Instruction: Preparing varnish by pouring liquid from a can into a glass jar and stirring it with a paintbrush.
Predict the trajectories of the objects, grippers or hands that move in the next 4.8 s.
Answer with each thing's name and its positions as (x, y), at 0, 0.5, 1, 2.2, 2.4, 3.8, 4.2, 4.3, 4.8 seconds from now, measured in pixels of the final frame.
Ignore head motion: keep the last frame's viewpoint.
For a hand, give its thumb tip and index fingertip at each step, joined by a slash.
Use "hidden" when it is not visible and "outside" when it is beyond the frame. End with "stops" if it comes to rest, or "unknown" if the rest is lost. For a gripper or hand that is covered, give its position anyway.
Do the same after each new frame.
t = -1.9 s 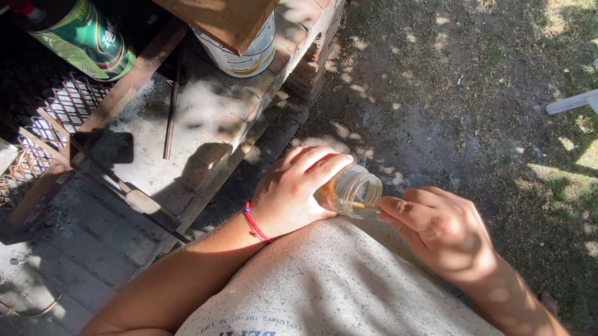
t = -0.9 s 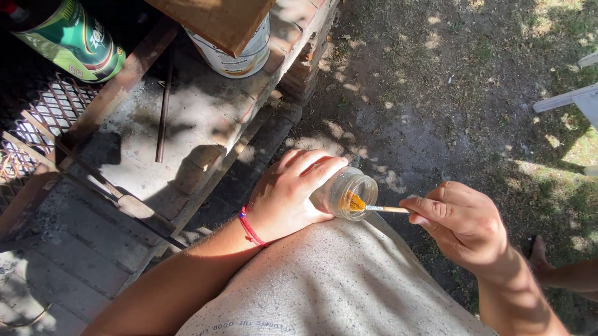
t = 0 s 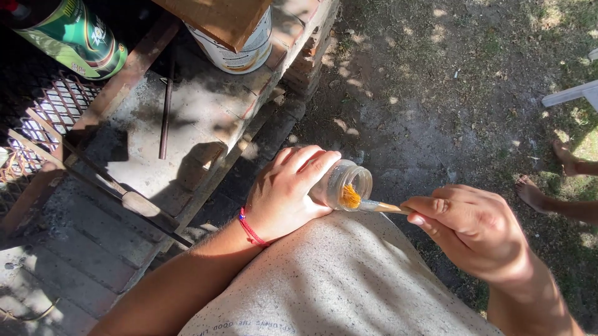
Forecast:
clear glass jar: (339, 184) (338, 185) (336, 184) (335, 181) (336, 182) (334, 185) (307, 179) (293, 172) (275, 158)
wooden-handled paintbrush with orange bristles: (381, 207) (380, 206) (373, 200) (362, 192) (349, 190) (362, 199) (396, 206) (429, 185) (426, 169)
left hand: (329, 205)/(336, 155) (328, 205)/(334, 154) (325, 206)/(330, 153) (323, 206)/(329, 152) (324, 206)/(331, 154) (327, 211)/(327, 157) (316, 190)/(298, 151) (306, 186)/(285, 145) (291, 181)/(272, 134)
right hand: (416, 214)/(407, 204) (406, 213)/(399, 206) (405, 207)/(394, 196) (392, 196)/(382, 190) (377, 197)/(366, 185) (388, 200)/(377, 187) (429, 223)/(434, 205) (458, 210)/(462, 185) (447, 179)/(449, 172)

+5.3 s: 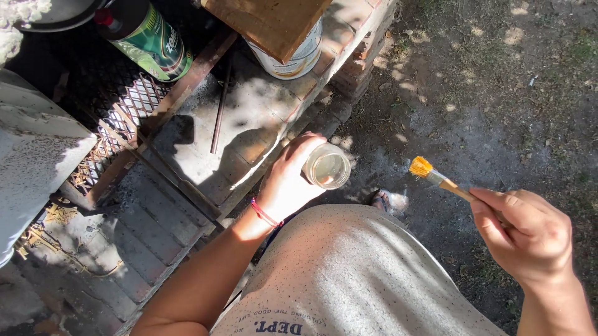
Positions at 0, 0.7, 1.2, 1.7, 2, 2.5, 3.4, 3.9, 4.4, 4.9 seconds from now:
clear glass jar: (324, 164) (337, 185) (347, 194) (347, 190) (345, 186) (345, 179) (342, 193) (345, 199) (350, 205) (349, 200)
wooden-handled paintbrush with orange bristles: (449, 186) (362, 193) (363, 193) (357, 181) (352, 181) (366, 166) (368, 194) (360, 209) (371, 209) (383, 206)
left hand: (329, 186)/(325, 142) (324, 190)/(334, 152) (345, 216)/(345, 162) (347, 216)/(336, 164) (346, 209)/(334, 159) (350, 201)/(335, 152) (341, 213)/(334, 166) (343, 219)/(337, 172) (348, 217)/(343, 176) (350, 219)/(344, 171)
right hand: (477, 205)/(475, 193) (391, 237)/(375, 215) (377, 206)/(374, 199) (373, 193)/(367, 184) (376, 184)/(368, 174) (405, 171)/(398, 158) (401, 194)/(390, 177) (387, 209)/(388, 200) (401, 200)/(395, 203) (408, 203)/(416, 212)

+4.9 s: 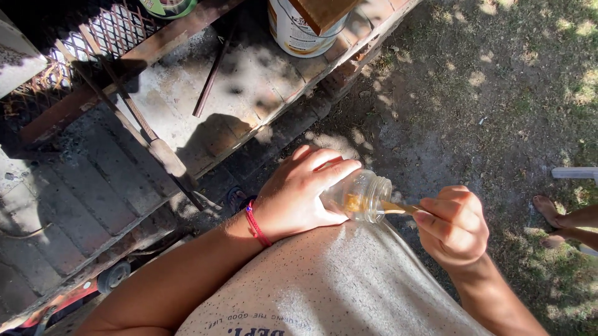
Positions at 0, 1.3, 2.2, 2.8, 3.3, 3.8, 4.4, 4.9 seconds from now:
clear glass jar: (355, 195) (351, 195) (354, 193) (362, 193) (367, 199) (374, 195) (374, 201) (374, 205)
wooden-handled paintbrush with orange bristles: (385, 207) (376, 201) (371, 203) (394, 208) (389, 210) (413, 202) (378, 211) (372, 214)
left hand: (350, 215)/(358, 166) (341, 213)/(349, 166) (343, 207)/(353, 163) (366, 208)/(374, 170) (363, 207)/(378, 179) (370, 205)/(382, 177) (352, 217)/(384, 165) (361, 229)/(384, 143)
right hand: (410, 208)/(417, 217) (400, 210)/(401, 202) (394, 215)/(395, 207) (407, 232)/(402, 216) (399, 230)/(388, 225) (420, 223)/(425, 205) (417, 224)/(394, 217) (420, 223)/(408, 222)

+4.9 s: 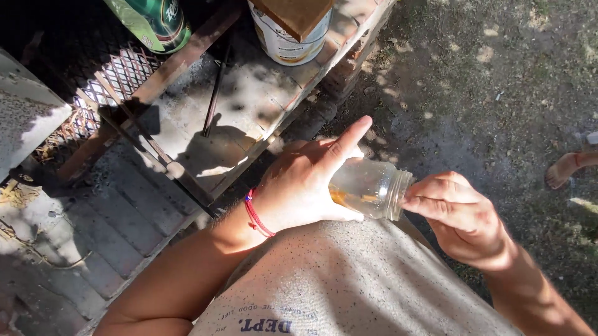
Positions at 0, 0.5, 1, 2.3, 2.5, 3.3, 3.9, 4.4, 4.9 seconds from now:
clear glass jar: (368, 188) (361, 183) (364, 183) (358, 189) (361, 192) (364, 194) (348, 189) stops
wooden-handled paintbrush with orange bristles: (372, 199) (369, 192) (391, 184) (392, 202) (387, 205) (375, 203) (387, 197) (356, 196) (369, 189)
left hand: (362, 216)/(363, 123) (354, 220)/(354, 123) (358, 207)/(357, 140) (360, 209)/(343, 143) (357, 212)/(349, 146) (366, 214)/(356, 155) (347, 202)/(344, 157) (344, 193)/(346, 160) (343, 197)/(343, 160)
right hand: (423, 202)/(408, 201) (407, 207)/(393, 192) (429, 202)/(412, 180) (425, 218)/(416, 187) (417, 216)/(401, 199) (407, 210)/(401, 200) (430, 225)/(425, 217) (384, 225)/(364, 201) (404, 215)/(380, 189)

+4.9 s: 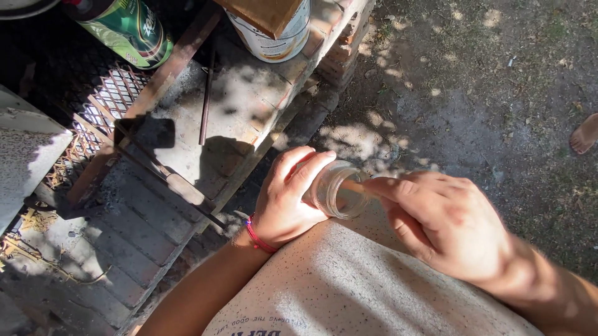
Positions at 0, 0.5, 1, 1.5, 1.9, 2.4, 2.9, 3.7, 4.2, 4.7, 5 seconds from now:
clear glass jar: (335, 189) (346, 192) (332, 179) (325, 172) (323, 176) (325, 172) (327, 177) (330, 177) (331, 173) (333, 168) (333, 159)
wooden-handled paintbrush with orange bristles: (355, 187) (380, 191) (373, 185) (369, 173) (356, 180) (348, 179) (352, 177) (364, 180) (367, 176) (363, 168) (355, 156)
left hand: (337, 194)/(330, 158) (336, 191)/(342, 162) (333, 198)/(322, 151) (327, 193)/(311, 147) (320, 193)/(314, 146) (322, 190)/(313, 143) (324, 191)/(315, 144) (329, 188)/(322, 141) (329, 181)/(329, 141) (328, 177)/(321, 134) (322, 176)/(303, 124)
right hand: (394, 209)/(367, 185) (436, 213)/(407, 198) (443, 219)/(420, 200) (416, 184)/(396, 164) (363, 196)/(368, 178) (362, 178)/(366, 193) (363, 181)/(362, 191) (376, 175)/(379, 197) (375, 165)/(377, 191) (379, 158)/(384, 189) (379, 157)/(389, 175)

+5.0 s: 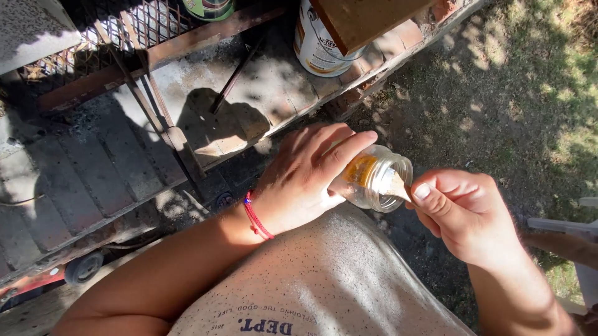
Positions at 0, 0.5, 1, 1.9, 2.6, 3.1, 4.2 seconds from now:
clear glass jar: (372, 177) (367, 194) (367, 195) (371, 184) (374, 190) (375, 198) (314, 183)
wooden-handled paintbrush with orange bristles: (392, 183) (406, 198) (405, 198) (423, 181) (428, 188) (420, 199) (391, 193)
left hand: (345, 189)/(370, 138) (343, 207)/(353, 152) (346, 205)/(352, 157) (351, 188)/(344, 141) (355, 197)/(350, 148) (347, 207)/(354, 156) (318, 203)/(325, 159)
right hand: (418, 191)/(413, 209) (420, 189)/(426, 207) (419, 193)/(424, 207) (443, 191)/(449, 179) (436, 200)/(449, 186) (453, 192)/(459, 232) (407, 202)/(397, 193)

